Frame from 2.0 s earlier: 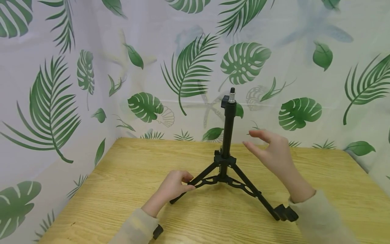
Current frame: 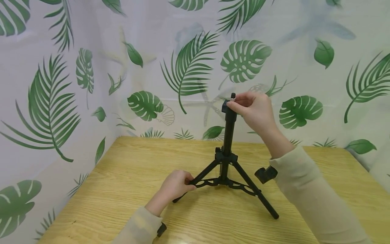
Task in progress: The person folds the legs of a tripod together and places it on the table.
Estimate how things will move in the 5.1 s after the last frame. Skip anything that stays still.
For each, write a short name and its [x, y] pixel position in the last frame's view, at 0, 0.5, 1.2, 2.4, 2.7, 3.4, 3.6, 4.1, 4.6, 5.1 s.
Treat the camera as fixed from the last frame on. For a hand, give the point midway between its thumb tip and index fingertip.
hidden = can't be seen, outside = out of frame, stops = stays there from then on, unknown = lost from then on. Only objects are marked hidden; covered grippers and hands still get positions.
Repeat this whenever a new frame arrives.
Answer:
left hand: [201, 180] [201, 180] [203, 177] [214, 168] [215, 168] [220, 166] stops
right hand: [233, 104] [231, 108] [229, 113] [229, 113] [229, 113] [229, 113] [230, 113] [242, 129] [237, 171] [235, 172]

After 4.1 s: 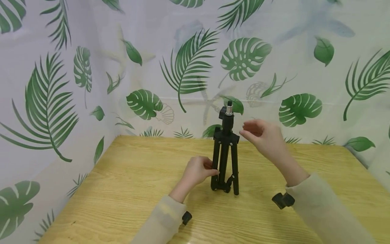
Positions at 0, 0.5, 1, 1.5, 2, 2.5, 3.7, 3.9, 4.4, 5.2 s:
left hand: [221, 165] [221, 165] [221, 165] [221, 165] [221, 164] [219, 160] [215, 157] [216, 159] [220, 162] [220, 162]
right hand: [243, 128] [237, 170] [236, 170] [233, 168] [238, 162] [239, 157] [237, 161] [237, 162] [236, 165] [233, 163]

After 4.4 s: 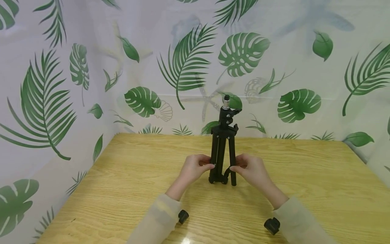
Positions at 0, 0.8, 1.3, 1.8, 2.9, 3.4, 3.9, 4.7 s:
black tripod: [222, 144] [223, 143] [222, 143] [223, 143] [223, 143] [222, 142] [219, 143] [213, 159]
left hand: [218, 159] [218, 159] [218, 159] [218, 160] [215, 142] [227, 107] [224, 102] [181, 140]
right hand: [235, 162] [231, 159] [230, 159] [229, 170] [228, 174] [228, 174] [229, 173] [253, 165]

